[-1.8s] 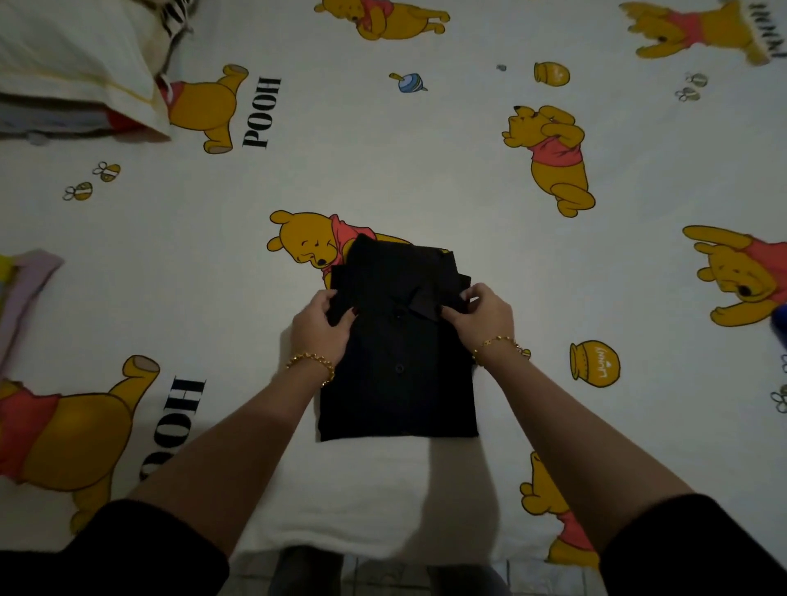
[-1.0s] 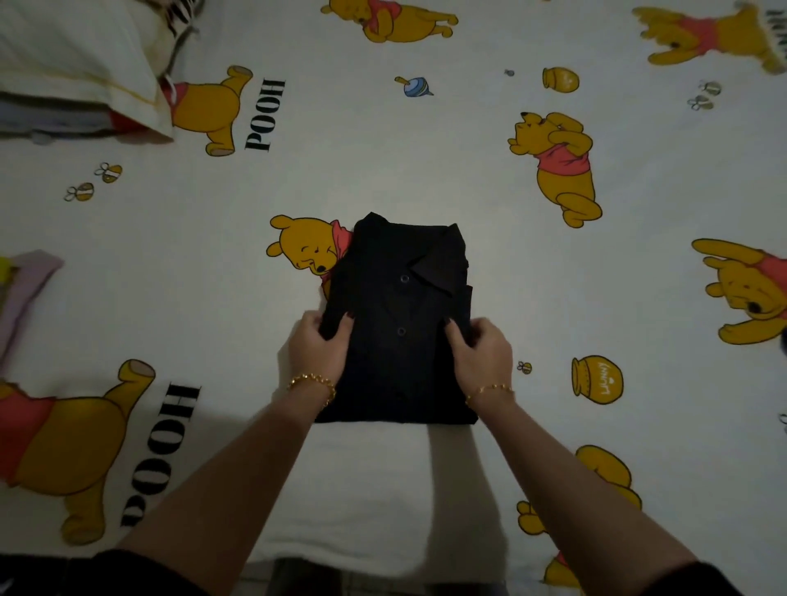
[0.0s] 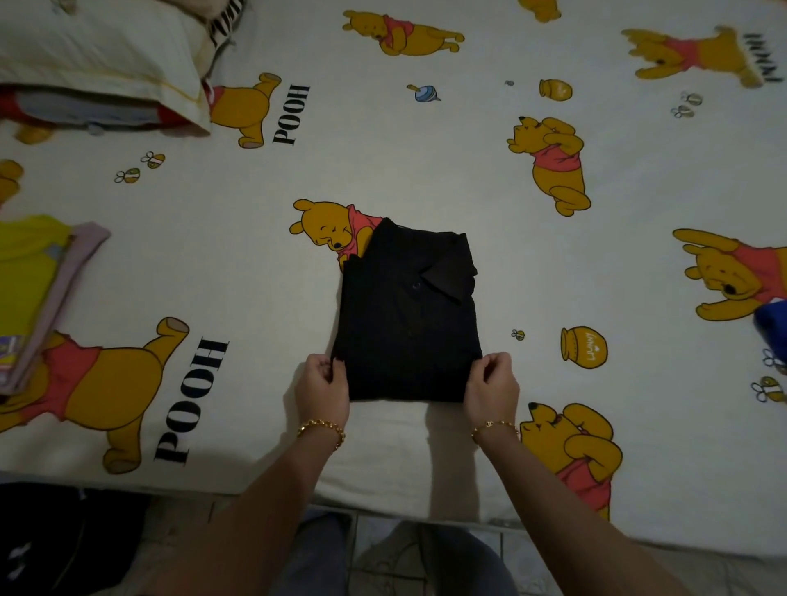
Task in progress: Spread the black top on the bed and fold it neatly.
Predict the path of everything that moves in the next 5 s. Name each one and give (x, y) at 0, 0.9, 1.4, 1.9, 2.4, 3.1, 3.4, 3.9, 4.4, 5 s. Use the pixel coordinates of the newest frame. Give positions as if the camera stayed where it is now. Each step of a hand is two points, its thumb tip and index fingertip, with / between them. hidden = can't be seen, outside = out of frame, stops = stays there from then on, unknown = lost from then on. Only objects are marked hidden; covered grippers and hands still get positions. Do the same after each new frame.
left hand: (336, 358)/(334, 361) (362, 291)/(337, 266) (401, 226)/(402, 225) (384, 232)/(368, 237) (361, 221)/(372, 227) (344, 281)/(340, 287) (354, 298)/(354, 304) (344, 331)/(350, 345) (351, 291)/(346, 303) (356, 253)/(354, 262)
right hand: (483, 359)/(479, 365) (455, 276)/(473, 258) (451, 230)/(459, 235) (452, 229)/(458, 240) (446, 215)/(450, 227) (465, 301)/(470, 311) (465, 310)/(464, 312) (492, 342)/(484, 360) (475, 295)/(471, 315) (474, 260)/(474, 266)

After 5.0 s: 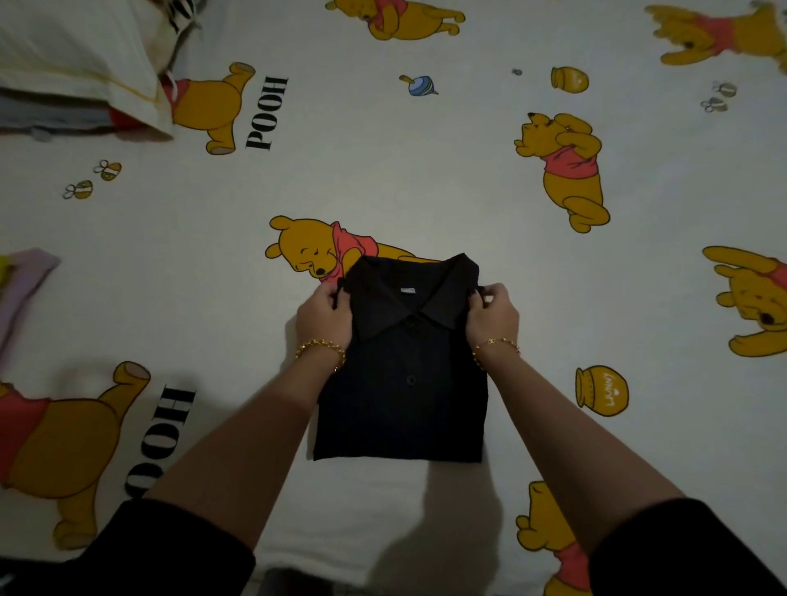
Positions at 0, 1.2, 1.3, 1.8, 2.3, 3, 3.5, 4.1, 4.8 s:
black collared button shirt: (405, 359) (402, 352) (401, 356) (401, 361) (399, 355) (312, 362) outside outside outside
left hand: (340, 285)/(339, 293) (325, 398)/(328, 402) (319, 407)/(323, 412) (374, 394)/(356, 350) (352, 350)/(323, 321) (238, 307)/(239, 282) outside outside outside
right hand: (477, 289)/(477, 294) (481, 402)/(479, 417) (482, 410)/(478, 429) (429, 394)/(452, 351) (442, 343)/(474, 319) (366, 314)/(380, 314) outside/(47, 408) outside outside

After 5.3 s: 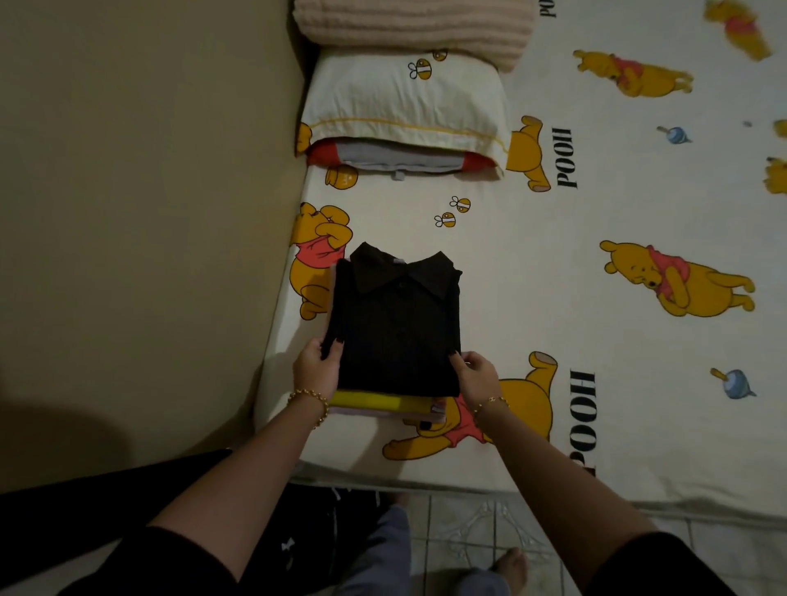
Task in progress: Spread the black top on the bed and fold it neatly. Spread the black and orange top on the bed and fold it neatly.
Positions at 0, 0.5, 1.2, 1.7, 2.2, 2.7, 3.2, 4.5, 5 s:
left hand: (339, 339)/(336, 344) (321, 383)/(320, 388) (383, 325)/(363, 291) (379, 325)/(359, 293) (468, 346)/(453, 301) outside outside outside outside
right hand: (449, 351)/(448, 367) (451, 388)/(460, 413) (413, 325)/(439, 294) (409, 328)/(433, 297) (610, 373)/(618, 329) outside outside outside outside

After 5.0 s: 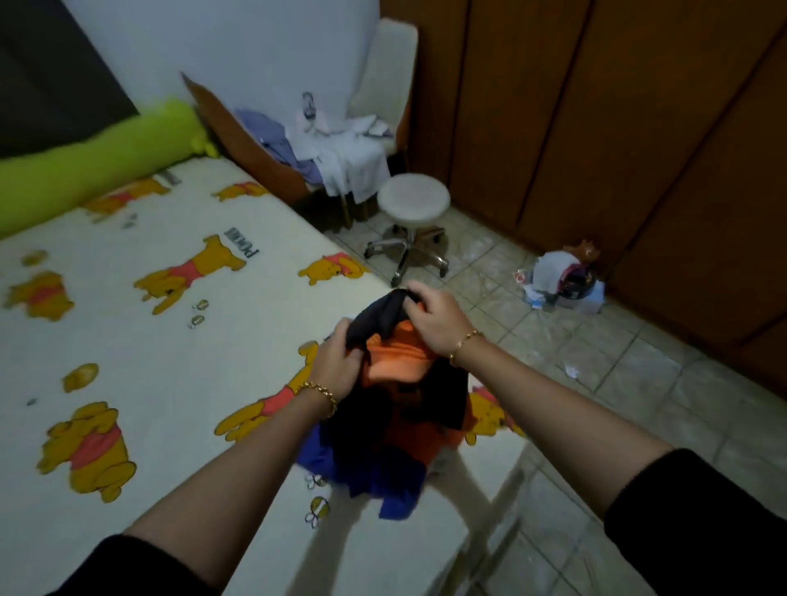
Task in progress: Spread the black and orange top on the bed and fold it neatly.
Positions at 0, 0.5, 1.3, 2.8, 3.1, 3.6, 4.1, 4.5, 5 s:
black and orange long-sleeved polo top: (391, 387) (49, 260) hidden hidden hidden hidden outside outside outside
left hand: (353, 350)/(359, 333) outside unknown
right hand: (402, 298)/(398, 304) outside/(50, 105) unknown

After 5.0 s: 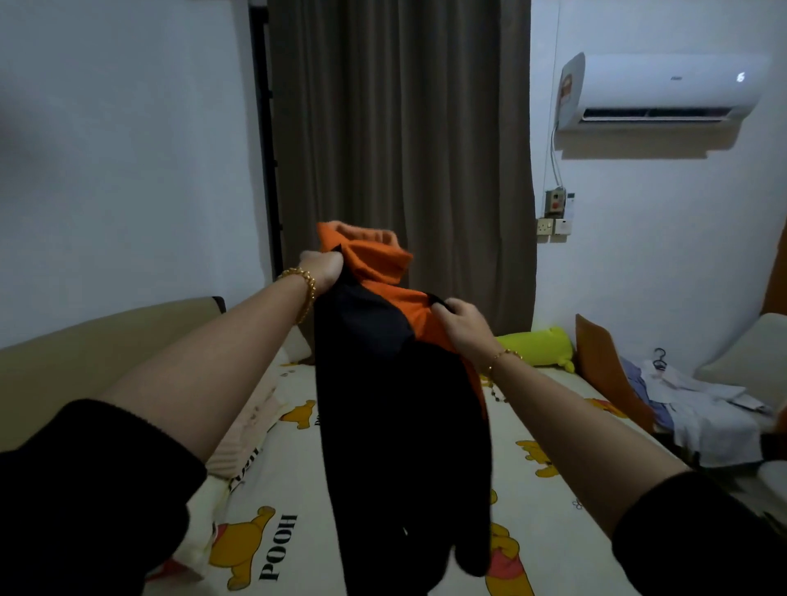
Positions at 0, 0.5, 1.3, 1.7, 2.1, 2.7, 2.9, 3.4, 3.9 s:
black and orange long-sleeved polo top: (400, 412) (451, 446) (403, 404) (402, 404) (418, 408) (456, 446) (463, 457) (504, 469) (468, 463)
left hand: (338, 262)/(326, 265) (389, 347)/(389, 340) (375, 275)/(368, 270) (349, 282)/(356, 280) (382, 310)/(349, 300) (333, 333)/(343, 348) (383, 353)/(384, 356) (382, 393)/(373, 388) (422, 424)/(402, 391)
right hand: (431, 304)/(435, 321) (374, 287)/(381, 287) (451, 302)/(441, 301) (474, 288)/(469, 303) (451, 325)/(454, 305) (551, 332)/(535, 338) (538, 343)/(537, 355) (581, 372)/(563, 370) (527, 390)/(530, 394)

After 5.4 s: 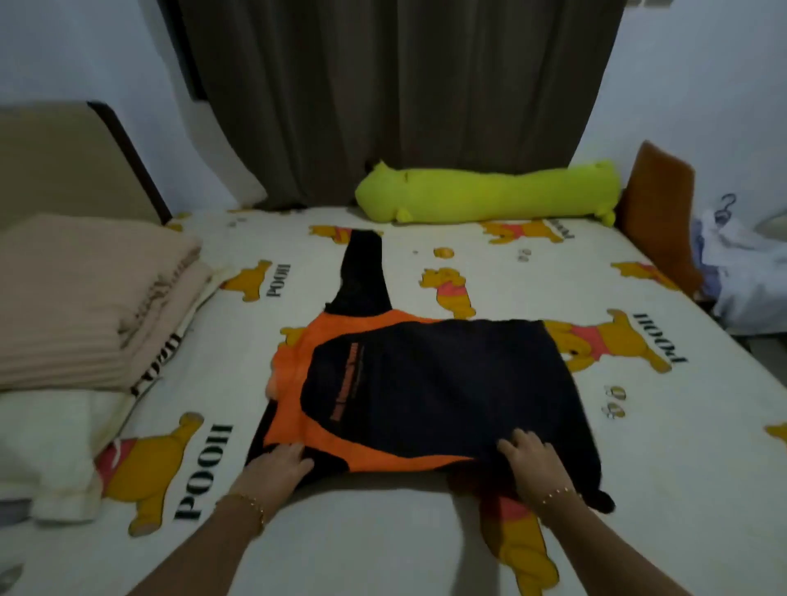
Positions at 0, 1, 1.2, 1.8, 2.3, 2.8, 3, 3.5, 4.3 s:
black and orange long-sleeved polo top: (430, 388) (425, 525) outside outside outside outside outside outside outside
left hand: (276, 525)/(299, 487) outside outside outside outside outside outside unknown
right hand: (519, 465)/(498, 437) outside outside outside outside outside outside unknown

